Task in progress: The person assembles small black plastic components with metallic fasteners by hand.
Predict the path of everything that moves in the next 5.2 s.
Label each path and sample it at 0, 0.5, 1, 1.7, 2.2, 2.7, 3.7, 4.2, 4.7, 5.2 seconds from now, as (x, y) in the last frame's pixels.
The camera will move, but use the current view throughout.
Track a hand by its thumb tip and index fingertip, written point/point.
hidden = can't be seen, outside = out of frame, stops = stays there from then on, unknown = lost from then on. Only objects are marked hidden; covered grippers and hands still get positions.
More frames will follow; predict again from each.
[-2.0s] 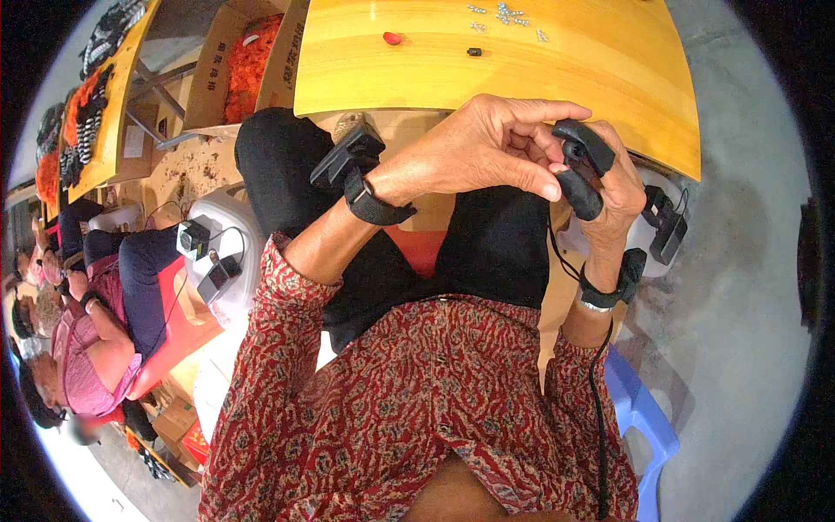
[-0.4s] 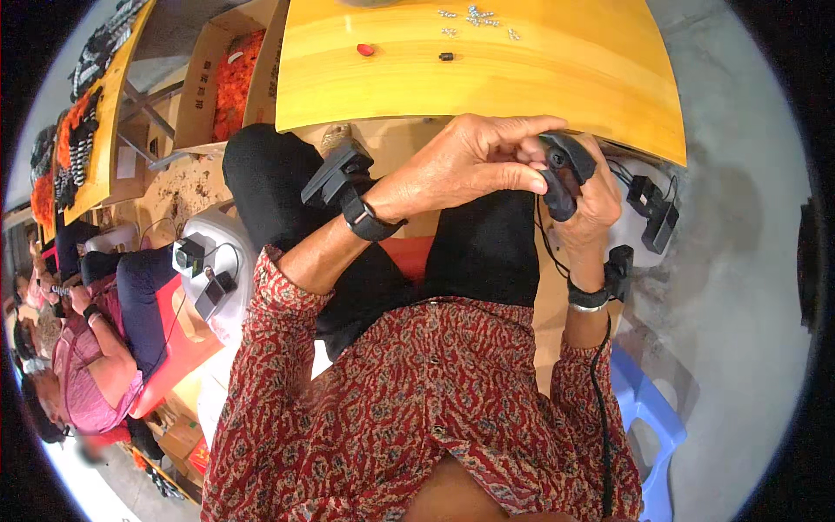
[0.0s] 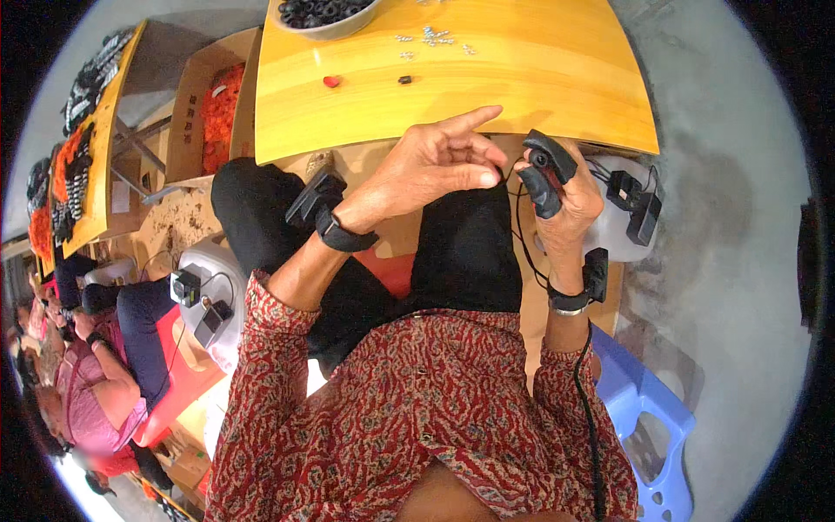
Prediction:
black plastic ring cap: (539, 158) (684, 164) hidden hidden hidden hidden hidden hidden hidden hidden
black plastic ring cap: hidden hidden hidden hidden hidden hidden (481, 40) (456, 101) (459, 135) (422, 114)
left hand: (495, 181)/(499, 111) (493, 203)/(511, 153) (512, 213)/(530, 172) (465, 129)/(496, 130) (473, 121)/(501, 120) (463, 117)/(478, 97) (444, 110)/(464, 96) (426, 86)/(460, 96) (438, 129)/(461, 131) (403, 115)/(431, 104)
right hand: (521, 165)/(533, 142) (676, 164)/(683, 156) (682, 150)/(689, 142) (540, 181)/(447, 116) (533, 160)/(447, 98) (519, 11)/(525, 2) (489, 48)/(487, 25) (464, 114)/(459, 83) (470, 110)/(464, 87) (479, 54)/(478, 41)

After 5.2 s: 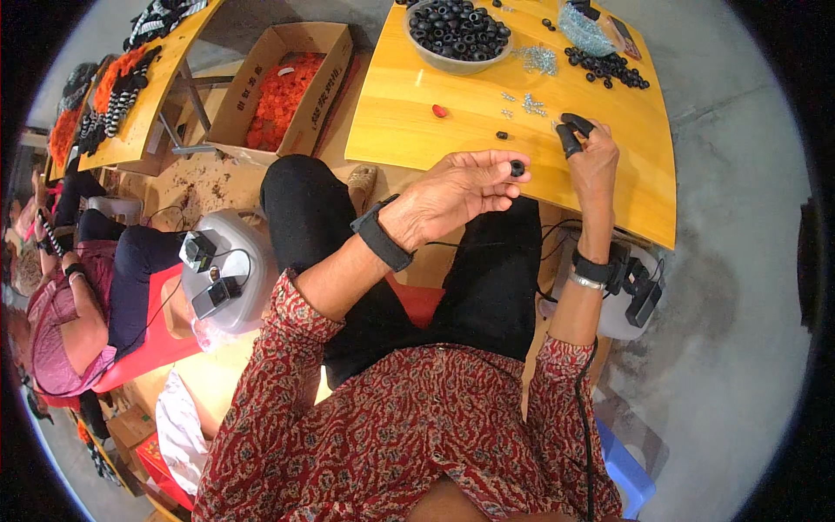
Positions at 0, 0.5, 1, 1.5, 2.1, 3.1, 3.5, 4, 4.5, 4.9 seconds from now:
black plastic ring cap: (517, 168) (523, 159) (529, 158) (521, 145) (529, 154) (536, 163) stops
small silver metal fastener: hidden hidden hidden (555, 122) (537, 158) (547, 169) (564, 116) hidden hidden hidden
left hand: (505, 165)/(524, 162) (513, 153)/(530, 152) (517, 153)/(535, 154) (511, 146)/(526, 137) (519, 155)/(532, 144) (527, 162)/(541, 157) stops
right hand: (563, 130)/(565, 118) (562, 104)/(564, 92) (548, 109)/(545, 99) (563, 132)/(567, 118) (545, 175)/(552, 159) (558, 182)/(561, 171) (572, 123)/(575, 118) (559, 117)/(561, 111) (552, 133)/(553, 122) (566, 83)/(566, 72)

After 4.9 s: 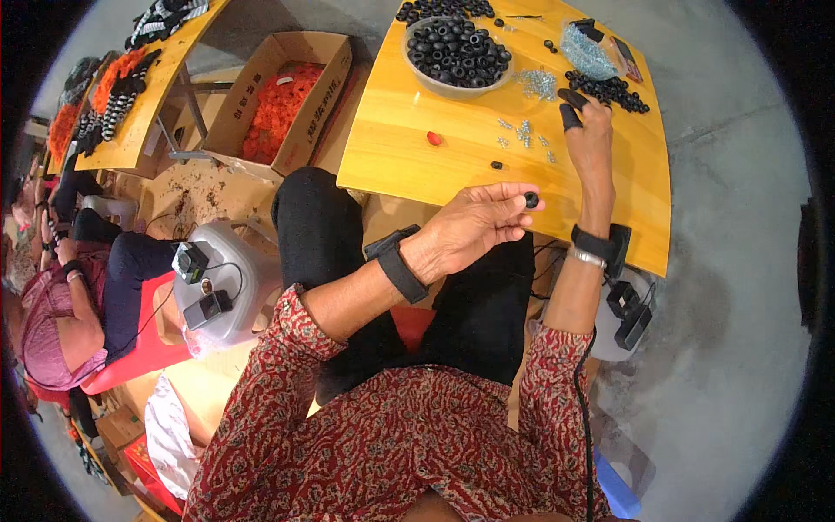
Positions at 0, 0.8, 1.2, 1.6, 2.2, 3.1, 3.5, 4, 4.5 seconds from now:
black plastic ring cap: (531, 200) (530, 196) (529, 195) (528, 193) (520, 178) (538, 213) (541, 221) (528, 222) (513, 213)
small silver metal fastener: hidden hidden hidden hidden (544, 137) (543, 216) (545, 222) (529, 223) hidden
right hand: (566, 109)/(567, 98) (548, 110)/(545, 98) (519, 115)/(521, 104) (515, 123)/(516, 111) (554, 147)/(557, 138) (553, 227)/(561, 215) (554, 225)/(563, 217) (544, 201)/(547, 185) (514, 182)/(510, 162)

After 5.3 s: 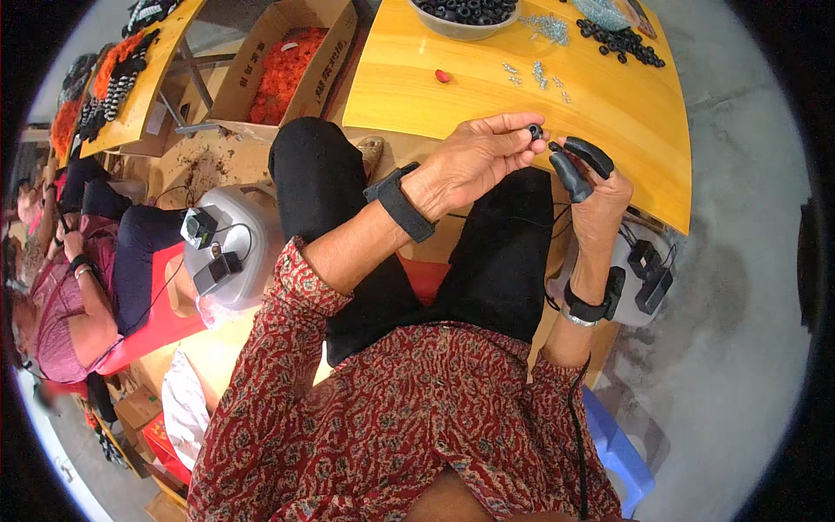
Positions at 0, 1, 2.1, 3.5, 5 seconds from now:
black plastic ring cap: (535, 132) (544, 142) (548, 147) (545, 151) (545, 155)
small black cylindrical insert: (553, 146) (555, 153) (556, 156) (554, 158) (550, 164)
left hand: (524, 132)/(539, 123) (532, 140)/(546, 133) (540, 147)/(553, 139) (537, 146)/(550, 146) (538, 151)/(549, 148)
right hand: (558, 160)/(568, 139) (555, 169)/(569, 149) (557, 168)/(567, 154) (555, 171)/(565, 156) (552, 172)/(566, 165)

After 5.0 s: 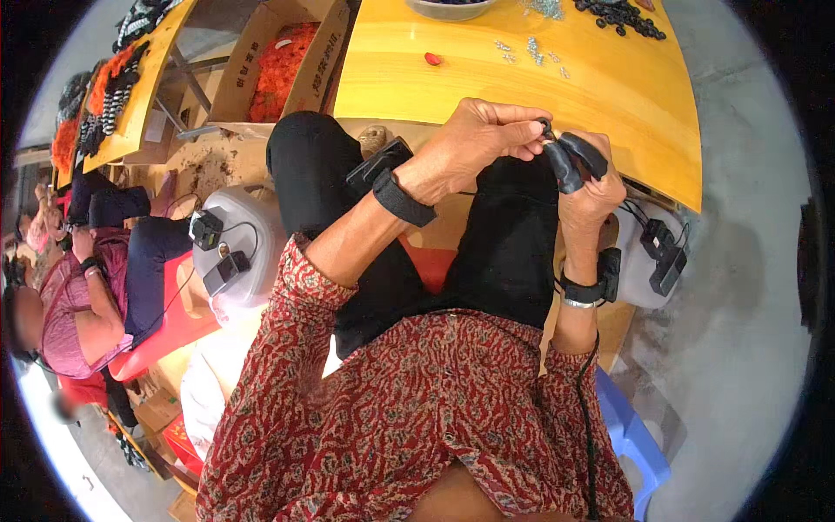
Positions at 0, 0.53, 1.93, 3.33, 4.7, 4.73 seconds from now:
black plastic ring cap: (544, 127) (545, 122) (541, 131) (541, 149) (555, 153) (555, 154)
left hand: (536, 123)/(548, 120) (538, 121)/(550, 118) (542, 133)/(554, 129) (538, 154)/(540, 127) (545, 150)/(559, 129) (545, 150)/(559, 129)
right hand: (553, 145)/(567, 136) (557, 141)/(570, 132) (529, 156)/(559, 113) (527, 167)/(536, 140) (534, 167)/(551, 146) (532, 168)/(551, 147)

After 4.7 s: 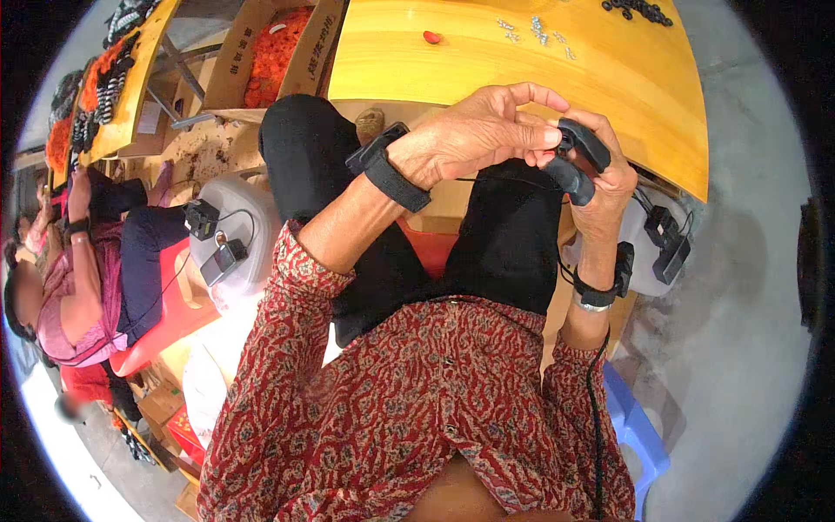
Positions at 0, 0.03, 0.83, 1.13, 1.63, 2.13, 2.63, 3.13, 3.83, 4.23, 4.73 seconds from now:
black plastic ring cap: (564, 138) (564, 139) (567, 140) (575, 144) (586, 165) (587, 179) (584, 178) (570, 179) (572, 187) (574, 189) (572, 197)
left hand: (554, 134)/(567, 113) (554, 135)/(568, 113) (563, 140)/(582, 111) (564, 188)/(600, 123) (568, 211)/(603, 146) (572, 221)/(608, 161) (574, 196)/(604, 162) (564, 179)/(589, 155) (568, 184)/(591, 161) (569, 184)/(589, 166) (571, 180)/(595, 170)
right hand: (541, 152)/(559, 130) (540, 153)/(560, 132) (541, 155)/(559, 133) (554, 155)/(571, 133) (560, 171)/(583, 149) (566, 188)/(585, 164) (565, 187)/(585, 166) (540, 193)/(566, 163) (549, 198)/(570, 172) (554, 198)/(569, 179) (553, 205)/(569, 182)

